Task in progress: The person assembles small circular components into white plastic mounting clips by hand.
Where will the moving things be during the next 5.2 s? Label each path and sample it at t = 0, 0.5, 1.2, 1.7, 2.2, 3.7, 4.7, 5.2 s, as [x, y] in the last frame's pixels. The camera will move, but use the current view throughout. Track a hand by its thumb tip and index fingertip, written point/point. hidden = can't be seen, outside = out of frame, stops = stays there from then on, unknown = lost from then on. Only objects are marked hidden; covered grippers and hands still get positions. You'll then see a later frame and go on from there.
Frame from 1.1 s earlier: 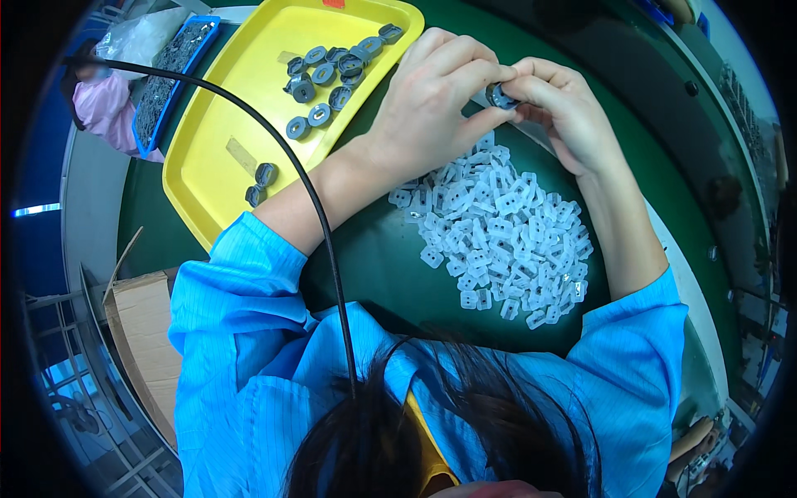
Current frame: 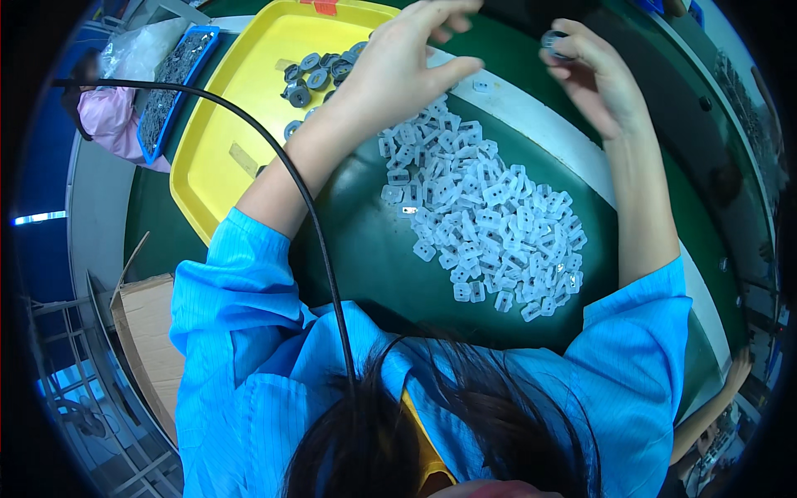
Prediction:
dark gray round component: [554, 45] [686, 209] stops
dark gray round component: hidden [443, 50] [465, 72] [472, 84] [480, 91] hidden hidden hidden
dark gray round component: [379, 37] [379, 37] [379, 37] [379, 37] [379, 37] [453, 41] [471, 70] [467, 66]
dark gray round component: [360, 51] [360, 51] [360, 51] [360, 51] [360, 51] [418, 51] [446, 81] [441, 82]
white plastic mounting clip: [481, 86] [481, 86] [481, 86] [481, 86] [481, 86] [481, 86] [471, 70] [467, 67]
left hand: [474, 75]/[475, 35] [439, 51]/[452, 37] [473, 88]/[464, 59] [476, 93]/[475, 63] [481, 109]/[485, 73] [453, 62]/[441, 31] [468, 84]/[463, 57] [474, 83]/[462, 52]
right hand: [556, 48]/[545, 36] [507, 66]/[506, 57] [480, 78]/[486, 77] [478, 73]/[474, 70] [485, 93]/[482, 84] [500, 85]/[497, 74] [484, 75]/[488, 63] [477, 68]/[483, 64]

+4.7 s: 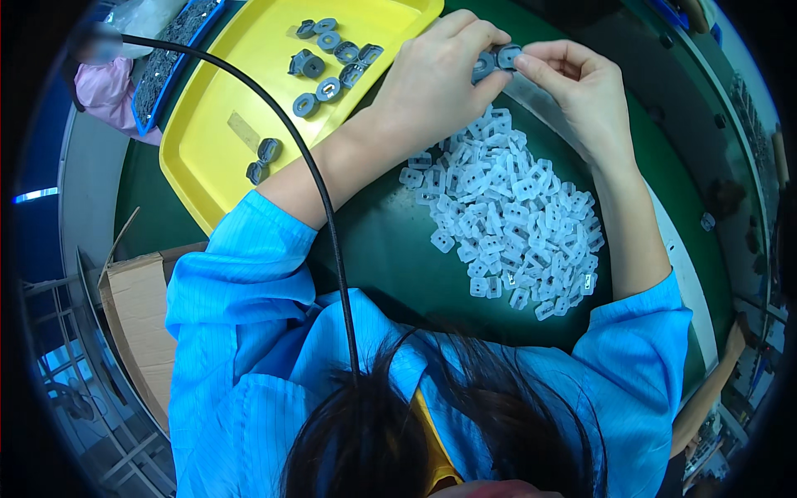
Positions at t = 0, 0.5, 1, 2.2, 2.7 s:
dark gray round component: [508, 57] [507, 52] [505, 49] [524, 72] [522, 89]
dark gray round component: [482, 65] [478, 64] [477, 61] [498, 78] [493, 87]
left hand: [501, 71]/[500, 42] [509, 71]/[501, 37] [500, 68]/[497, 37] [517, 89]/[521, 55] [510, 99]/[527, 70]
right hand: [520, 64]/[523, 52] [516, 56]/[520, 53] [512, 61]/[516, 59] [527, 65]/[518, 63] [524, 94]/[525, 85]

